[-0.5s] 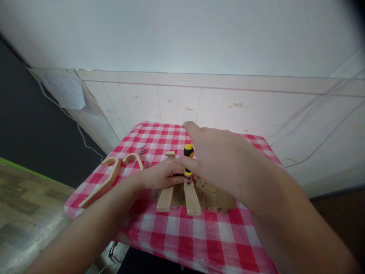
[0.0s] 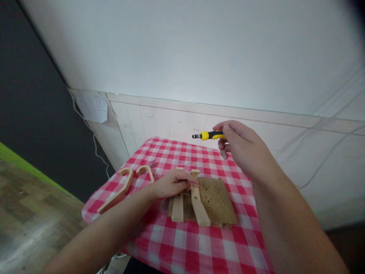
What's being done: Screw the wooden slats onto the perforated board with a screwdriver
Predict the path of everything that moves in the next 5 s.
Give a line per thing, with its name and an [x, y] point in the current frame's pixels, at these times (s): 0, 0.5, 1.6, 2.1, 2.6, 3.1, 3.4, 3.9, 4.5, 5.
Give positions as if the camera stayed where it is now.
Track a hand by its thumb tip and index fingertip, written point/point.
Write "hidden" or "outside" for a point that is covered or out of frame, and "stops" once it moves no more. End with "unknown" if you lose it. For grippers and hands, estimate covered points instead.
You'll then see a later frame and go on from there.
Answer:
yellow and black screwdriver: [210, 135] [209, 138] [204, 141] [200, 146] [196, 150] [209, 181] [212, 179] [209, 182] [208, 184] [208, 184]
curved wooden slat: [178, 202] [178, 202] [180, 205] [168, 201] stops
curved wooden slat: [197, 200] [196, 200] [200, 203] [195, 203] [195, 203] [195, 203] [195, 203] [186, 199] stops
perforated brown board: [205, 201] [205, 201] [206, 197] [199, 200] [199, 200] [193, 209] [197, 204] stops
small metal screwdriver bit: hidden hidden hidden hidden hidden [193, 186] [190, 179] [192, 178] stops
left hand: [189, 184]/[197, 186] [188, 191]/[192, 196] [191, 190]/[196, 191] [185, 178]/[188, 181] [187, 180]/[189, 168] [197, 186]/[202, 184] [195, 184]/[193, 180] [191, 178]/[187, 176] [193, 178]/[189, 178] [193, 181]/[190, 182]
right hand: [222, 124]/[213, 131] [212, 130]/[211, 130] [200, 138]/[201, 132] [198, 140]/[210, 153] [196, 145]/[201, 158] [206, 180]/[208, 182] [209, 180]/[209, 179] [204, 183]/[209, 184] [209, 180]/[212, 192] [208, 180]/[210, 190]

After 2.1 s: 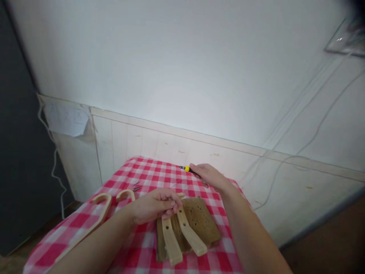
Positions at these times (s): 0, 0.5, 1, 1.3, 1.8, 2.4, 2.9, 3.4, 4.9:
yellow and black screwdriver: [191, 170] [188, 174] [198, 205] [200, 203] [198, 206] [197, 209] [197, 209] [196, 213] [196, 204]
curved wooden slat: [186, 228] [186, 228] [186, 228] [186, 228] [180, 228] stops
perforated brown board: [193, 227] [193, 227] [185, 240] [187, 233] [186, 236] [188, 235] [187, 237] [187, 239] [188, 233]
small metal screwdriver bit: hidden hidden [186, 211] [183, 204] [184, 203] [186, 202] [186, 204] [185, 209] hidden
left hand: [180, 204]/[182, 206] [182, 206]/[182, 193] [190, 212]/[193, 209] [189, 209]/[185, 205] [184, 203]/[179, 201] [185, 202]/[181, 203] [185, 207]/[182, 208] [184, 209]/[182, 214] [183, 201]/[187, 198]
right hand: [190, 164]/[199, 177] [189, 170]/[192, 182] [196, 204]/[198, 207] [198, 204]/[198, 203] [194, 208]/[198, 209] [199, 204]/[201, 217] [198, 204]/[199, 215] [197, 206]/[200, 218] [199, 200]/[201, 211]

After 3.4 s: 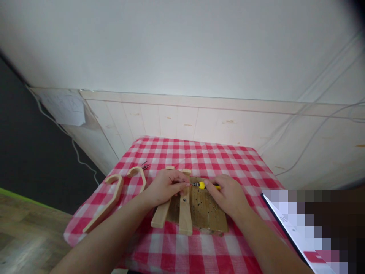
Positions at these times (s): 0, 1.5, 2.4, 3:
yellow and black screwdriver: [204, 186] [204, 177] [187, 197] [190, 189]
left hand: [189, 185]/[188, 189] [188, 177]/[192, 173] [134, 194]/[132, 207] [142, 190]/[139, 201]
right hand: [204, 179]/[209, 189] [206, 174]/[209, 183] [193, 203]/[190, 200] [198, 190]/[195, 193]

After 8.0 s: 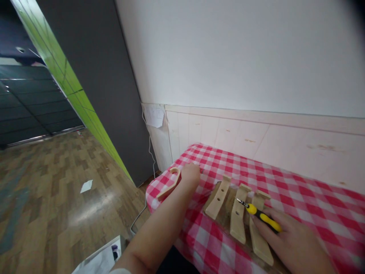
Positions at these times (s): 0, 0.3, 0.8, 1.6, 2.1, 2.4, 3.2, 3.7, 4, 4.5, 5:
yellow and black screwdriver: [258, 214] [260, 212] [284, 210] [269, 201] [266, 201] [264, 201] [305, 203] [312, 214] [322, 208] [318, 211] [291, 198]
small dark screw: hidden hidden hidden hidden [207, 154] [247, 176] [267, 179] [282, 198] hidden hidden hidden
left hand: [200, 174]/[196, 170] [195, 168]/[195, 169] [197, 167]/[198, 168] [195, 166]/[198, 166] [206, 157]/[207, 154] [242, 178]/[247, 179] [263, 177]/[266, 178] [279, 197]/[281, 196] [291, 202]/[294, 202] [284, 203]/[287, 208] [253, 197]/[258, 204]
right hand: [255, 218]/[254, 215] [255, 215]/[254, 214] [267, 203]/[273, 210] [260, 201]/[260, 198] [259, 200]/[258, 200] [259, 201]/[257, 200] [284, 197]/[284, 193] [271, 204]/[283, 211] [277, 203]/[283, 207] [275, 201]/[287, 211] [282, 195]/[284, 207]

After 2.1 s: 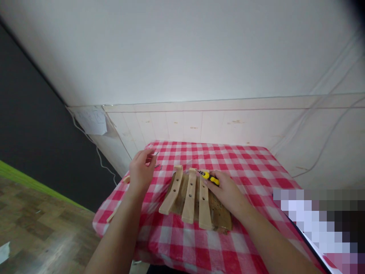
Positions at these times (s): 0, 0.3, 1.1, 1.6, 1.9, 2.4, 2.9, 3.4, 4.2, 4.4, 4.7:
yellow and black screwdriver: [209, 177] [208, 178] [228, 168] [231, 175] [234, 169] [233, 172] [223, 167] [219, 167] [214, 175] [215, 176] [217, 176]
curved wooden slat: [204, 201] [204, 201] [203, 200] [203, 200] [203, 200] [203, 200] [203, 200] [208, 200] [210, 206] stops
small dark screw: [156, 154] [187, 164] [199, 161] [214, 171] hidden hidden hidden hidden hidden hidden hidden
left hand: [155, 157]/[156, 153] [184, 168]/[188, 166] [197, 161]/[198, 161] [213, 171]/[214, 170] [219, 173]/[220, 172] [214, 175]/[217, 178] [198, 179]/[202, 184] [196, 175]/[195, 180] [199, 178]/[196, 186] [201, 179]/[198, 187] [204, 180]/[203, 186]
right hand: [204, 179]/[205, 179] [204, 180]/[204, 179] [217, 170]/[218, 166] [208, 180]/[217, 181] [211, 177]/[217, 178] [210, 176]/[220, 180] [217, 168]/[221, 176] [214, 172]/[218, 175] [204, 191]/[206, 174] stops

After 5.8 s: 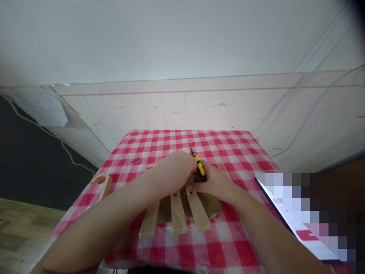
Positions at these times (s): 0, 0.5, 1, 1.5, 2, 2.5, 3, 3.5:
yellow and black screwdriver: [200, 167] [198, 165] [208, 152] [212, 158] [191, 146] [194, 156] [192, 156] [191, 156]
curved wooden slat: [195, 205] [194, 203] [192, 199] [191, 198] [193, 197] [194, 197] [192, 196] [196, 195]
right hand: [189, 188]/[188, 170] [188, 188]/[186, 168] [211, 153]/[206, 162] [211, 156]/[215, 150] [192, 149]/[187, 147] [193, 153]/[193, 157] stops

